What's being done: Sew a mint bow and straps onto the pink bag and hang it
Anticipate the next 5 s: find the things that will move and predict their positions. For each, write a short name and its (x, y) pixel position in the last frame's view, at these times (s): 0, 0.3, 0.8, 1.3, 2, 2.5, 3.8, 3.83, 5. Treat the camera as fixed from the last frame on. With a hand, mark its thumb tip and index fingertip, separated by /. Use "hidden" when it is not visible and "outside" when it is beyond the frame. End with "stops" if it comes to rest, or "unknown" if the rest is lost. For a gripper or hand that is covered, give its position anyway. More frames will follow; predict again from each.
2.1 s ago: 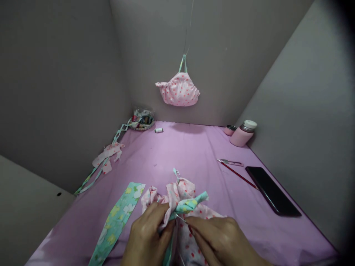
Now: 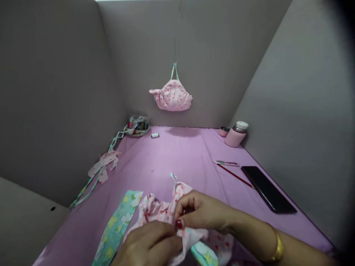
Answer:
pink dotted bag with mint bow: (183, 225) (182, 228) (183, 224) (182, 222) (182, 221) (182, 223) (186, 228) (186, 228) (190, 210)
sewing needle with white thread: hidden hidden (196, 181) (202, 152) (180, 181) (195, 169) hidden hidden hidden
left hand: (176, 244)/(183, 241) (172, 231)/(177, 231) (176, 228)/(173, 229) (171, 248)/(171, 237) (173, 259)/(167, 250) (174, 259)/(169, 254) (182, 216)/(174, 230) (182, 220)/(174, 230) (184, 172)/(184, 176)
right hand: (178, 227)/(177, 226) (173, 220)/(171, 216) (193, 168)/(192, 170) (205, 154)/(205, 156) (180, 182)/(187, 187) (196, 169)/(200, 175) (186, 223)/(186, 220) (184, 220)/(185, 218) (194, 165)/(204, 172)

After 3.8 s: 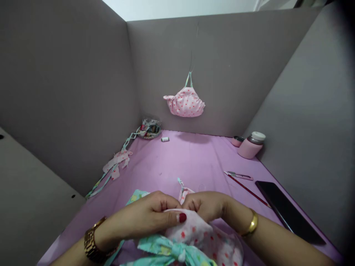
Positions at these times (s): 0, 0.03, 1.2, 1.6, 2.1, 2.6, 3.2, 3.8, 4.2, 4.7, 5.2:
pink dotted bag with mint bow: (191, 235) (191, 235) (197, 217) (175, 211) (178, 206) (177, 209) (174, 207) (173, 208) (174, 211) (174, 209) (177, 215)
sewing needle with white thread: hidden hidden hidden hidden hidden (190, 210) (186, 213) (180, 210) (180, 210) (188, 221) (184, 203)
left hand: (189, 221)/(180, 234) (189, 225)/(180, 234) (193, 178)/(193, 182) (163, 204)/(163, 197) (182, 207)/(181, 213) (181, 215)/(181, 213) (180, 214)/(179, 212) (181, 217)/(180, 211) (180, 216)/(179, 212) (179, 217)/(178, 216) (181, 225)/(180, 228)
right hand: (191, 230)/(192, 227) (190, 227)/(191, 226) (203, 173)/(214, 181) (186, 215)/(191, 220) (186, 214)/(195, 221) (191, 212)/(203, 224) (181, 221)/(176, 224) (183, 203)/(179, 206) (186, 215)/(187, 223) (188, 221)/(191, 231) (187, 206)/(186, 214)

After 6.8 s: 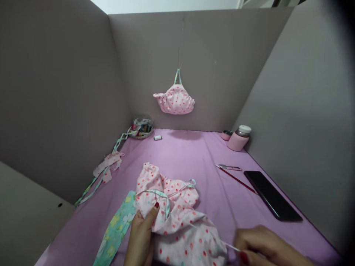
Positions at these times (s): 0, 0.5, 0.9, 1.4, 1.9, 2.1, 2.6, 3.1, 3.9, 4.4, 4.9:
pink dotted bag with mint bow: (175, 216) (175, 219) (175, 219) (164, 210) (162, 209) (164, 211) (166, 217) (171, 219) (174, 218) (174, 212) (175, 208)
sewing needle with white thread: hidden hidden hidden (166, 208) (166, 205) (167, 203) (177, 191) (244, 151) (205, 159) (195, 154) (188, 162)
left hand: (160, 205)/(158, 199) (156, 205)/(156, 200) (159, 207)/(159, 200) (167, 218)/(166, 211) (166, 213)/(168, 209) (165, 213)/(168, 206) (166, 218)/(167, 211) (162, 220)/(164, 213) (162, 222)/(166, 212) unknown

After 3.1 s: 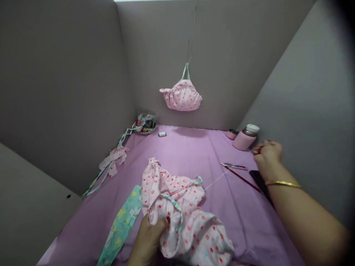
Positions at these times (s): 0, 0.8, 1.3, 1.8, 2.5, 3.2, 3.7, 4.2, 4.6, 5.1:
pink dotted bag with mint bow: (180, 214) (182, 214) (182, 208) (182, 204) (177, 203) stops
sewing needle with white thread: (254, 150) (213, 157) (202, 151) (194, 159) stops
small pink thread snips: (236, 166) (236, 166) (236, 166) (234, 167) (193, 219) (193, 215) (194, 213) (189, 219) stops
right hand: (263, 144)/(267, 144) (213, 158)/(218, 166) (204, 151)/(203, 153) (237, 168)/(238, 170) (197, 227)/(188, 225) (199, 225)/(188, 217) (198, 222)/(189, 219) (194, 228)/(183, 222) (194, 229)/(185, 223) (193, 225)/(186, 225)

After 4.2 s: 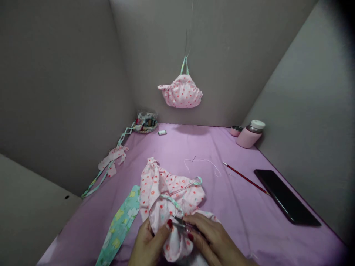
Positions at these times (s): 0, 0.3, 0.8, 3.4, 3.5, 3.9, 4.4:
pink dotted bag with mint bow: (173, 207) (173, 207) (173, 207) (180, 207) (181, 208) (186, 218) (205, 175)
small pink thread snips: (185, 225) (184, 224) (185, 223) hidden (229, 198) stops
right hand: (191, 233)/(180, 226) (191, 234)/(182, 227) (190, 230)/(183, 229) (202, 182)/(203, 184) (197, 178)/(203, 184) (182, 185)/(186, 184) (189, 130)/(197, 141)

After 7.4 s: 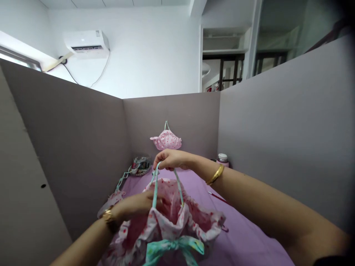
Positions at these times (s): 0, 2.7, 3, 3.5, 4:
pink dotted bag with mint bow: (169, 225) (154, 214) (153, 211) (154, 206) (155, 217)
left hand: (166, 191)/(171, 196) (157, 166)/(162, 169) (165, 189)/(166, 189) (158, 178)/(157, 183) (169, 178)/(167, 184)
right hand: (160, 168)/(155, 169) (167, 217)/(169, 218) (165, 197)/(166, 204) (178, 213)/(182, 213) (166, 185)/(168, 189)

